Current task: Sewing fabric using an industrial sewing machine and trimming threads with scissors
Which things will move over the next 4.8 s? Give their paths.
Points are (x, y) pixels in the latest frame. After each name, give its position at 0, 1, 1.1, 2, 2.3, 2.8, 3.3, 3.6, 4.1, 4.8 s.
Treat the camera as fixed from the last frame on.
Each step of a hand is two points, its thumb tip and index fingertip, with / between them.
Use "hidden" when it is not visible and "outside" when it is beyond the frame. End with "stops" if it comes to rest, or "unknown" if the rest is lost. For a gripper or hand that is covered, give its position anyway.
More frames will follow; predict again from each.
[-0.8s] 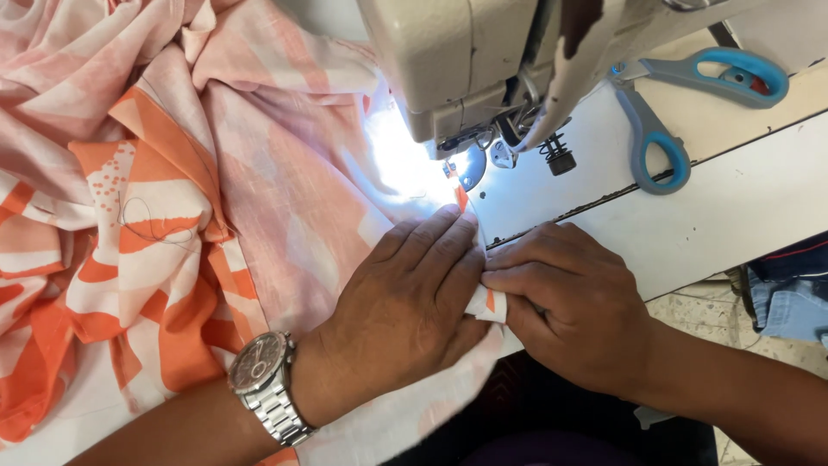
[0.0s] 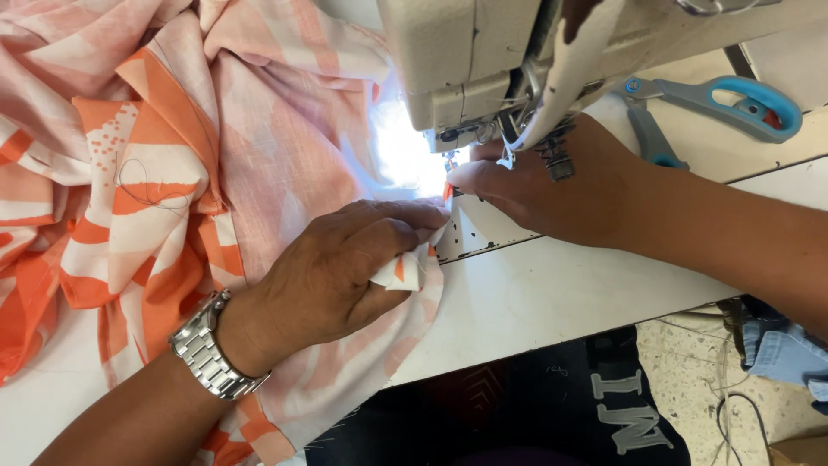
orange and white patterned fabric: (246, 181) (216, 196) (201, 197) (228, 278) (228, 277) (223, 285) (223, 290) (224, 280) (222, 281) (222, 288)
left hand: (424, 277)/(424, 246) (298, 305)/(306, 251) (257, 296)/(268, 243) (445, 216)/(425, 218) (433, 227)/(431, 209) (439, 217)/(427, 209) (436, 224)/(458, 209) (417, 225)/(448, 210) (414, 190)/(414, 195) (409, 212)/(400, 210)
right hand: (505, 130)/(497, 144) (453, 132)/(452, 128) (475, 187)/(449, 169) (462, 167)/(434, 168) (461, 187)/(438, 183) (462, 182)/(446, 179) (466, 193)/(434, 199) (486, 189)/(442, 196) (447, 195)/(438, 208) (444, 195)/(443, 200)

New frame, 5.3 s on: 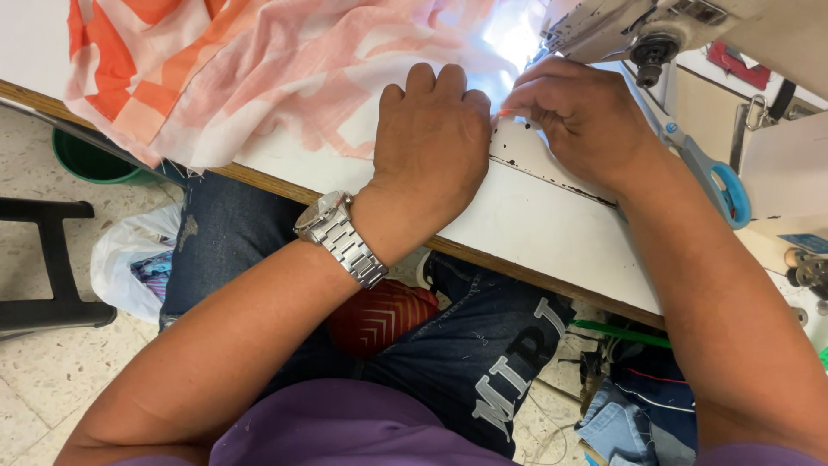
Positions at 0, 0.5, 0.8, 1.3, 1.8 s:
right hand: (512, 106)/(504, 107) (515, 100)/(498, 91) (518, 102)/(499, 106) (507, 109)/(491, 103) (504, 109)/(499, 109)

